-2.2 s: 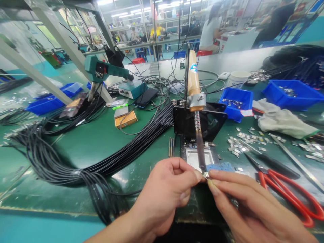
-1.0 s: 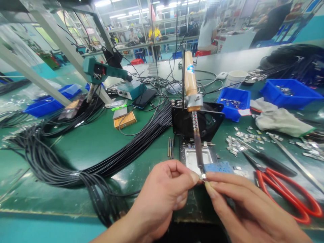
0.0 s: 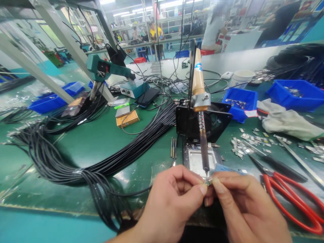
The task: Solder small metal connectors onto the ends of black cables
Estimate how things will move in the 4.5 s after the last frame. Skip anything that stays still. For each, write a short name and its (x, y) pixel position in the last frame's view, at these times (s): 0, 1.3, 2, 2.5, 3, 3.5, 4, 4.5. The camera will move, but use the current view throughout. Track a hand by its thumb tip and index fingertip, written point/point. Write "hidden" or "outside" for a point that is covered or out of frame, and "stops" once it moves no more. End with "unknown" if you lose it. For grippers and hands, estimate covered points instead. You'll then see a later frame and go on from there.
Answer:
black cable with small metal connector: (209, 182) (209, 176) stops
left hand: (214, 184)/(207, 192) (208, 180)/(202, 188) (209, 178)/(201, 186) (209, 179)/(202, 186) (208, 180)/(202, 186) (210, 176)/(205, 184) (209, 175)/(203, 183) (211, 176)/(204, 184)
right hand: (217, 186)/(216, 188) (214, 182)/(217, 185) (215, 180)/(217, 181) (215, 179)/(218, 181) (215, 179)/(217, 182) (215, 179)/(218, 182) (214, 179)/(218, 182) (214, 180)/(218, 185)

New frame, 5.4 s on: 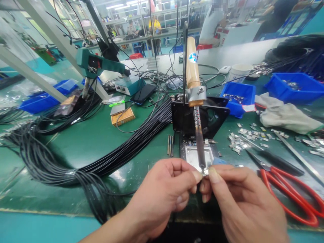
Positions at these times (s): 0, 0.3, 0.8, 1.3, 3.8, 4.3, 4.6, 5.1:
black cable with small metal connector: (206, 172) (205, 172) (206, 172) (207, 172) (212, 197) (218, 212) (222, 226) (217, 231)
left hand: (208, 175)/(199, 183) (207, 174)/(200, 184) (210, 172)/(200, 182) (209, 172)/(201, 183) (219, 206)/(212, 205) (225, 226)/(211, 213) (223, 231)/(216, 220) (210, 236)/outside

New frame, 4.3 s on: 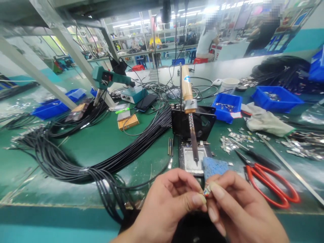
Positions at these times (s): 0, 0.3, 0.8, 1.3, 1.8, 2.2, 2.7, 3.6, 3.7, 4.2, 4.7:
black cable with small metal connector: (207, 191) (209, 199) (206, 204) (205, 203) (204, 200) (205, 202) (207, 203) (209, 221) (208, 221) (211, 230) (212, 226)
left hand: (211, 197)/(202, 191) (209, 201)/(205, 196) (200, 207)/(207, 216) (196, 211)/(204, 215) (195, 215)/(195, 226) (189, 204)/(196, 211) (202, 210)/(201, 217) (196, 212)/(199, 225) (195, 212)/(198, 225) (198, 217)/(201, 232) (197, 217)/(200, 231)
right hand: (214, 187)/(215, 199) (217, 201)/(220, 209) (215, 214)/(219, 214) (214, 214)/(213, 216) (211, 210)/(209, 213) (213, 201)/(214, 204) (213, 201)/(215, 210) (216, 215)/(201, 212) (218, 217)/(202, 213) (222, 232)/(204, 228) (241, 227)/(217, 215)

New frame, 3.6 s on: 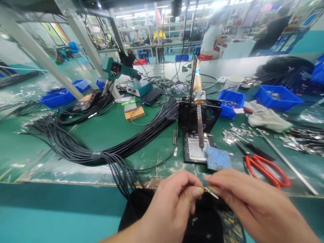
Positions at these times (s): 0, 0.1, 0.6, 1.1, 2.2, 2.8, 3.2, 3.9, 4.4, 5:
black cable with small metal connector: (211, 192) (210, 191) (212, 197) (213, 196) (212, 199) (207, 189) (211, 190) (209, 193) stops
left hand: (199, 185)/(201, 196) (199, 185)/(201, 197) (201, 189)/(203, 201) (200, 189)/(202, 201) (205, 197)/(211, 204) (205, 191)/(204, 198) (209, 189)/(209, 200) (207, 193)/(210, 203) (208, 192)/(209, 202) (208, 192)/(209, 206)
right hand: (217, 187)/(204, 184) (219, 188)/(205, 185) (222, 197)/(207, 194) (237, 196)/(218, 187) (232, 198)/(216, 207) (212, 187)/(215, 204) (223, 196)/(216, 190) (238, 204)/(215, 195) (212, 191)/(208, 204) (236, 202)/(214, 198)

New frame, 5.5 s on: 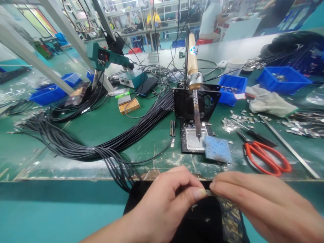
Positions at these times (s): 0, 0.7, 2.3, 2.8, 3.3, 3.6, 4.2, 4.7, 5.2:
black cable with small metal connector: (209, 192) (206, 188) (205, 164) (203, 155) (201, 150) (200, 148) (200, 144) stops
left hand: (205, 187)/(206, 201) (204, 185)/(204, 197) (199, 162)/(199, 175) (201, 152)/(198, 164) (200, 146)/(198, 156) (199, 144)/(198, 154) (197, 140)/(197, 150) stops
right hand: (240, 198)/(214, 190) (209, 188)/(207, 201) unknown

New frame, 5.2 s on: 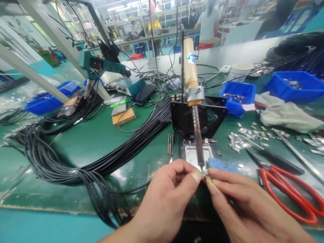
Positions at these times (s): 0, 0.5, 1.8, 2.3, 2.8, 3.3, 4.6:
right hand: (211, 190)/(212, 188) (210, 189)/(212, 188) (215, 186)/(214, 189) stops

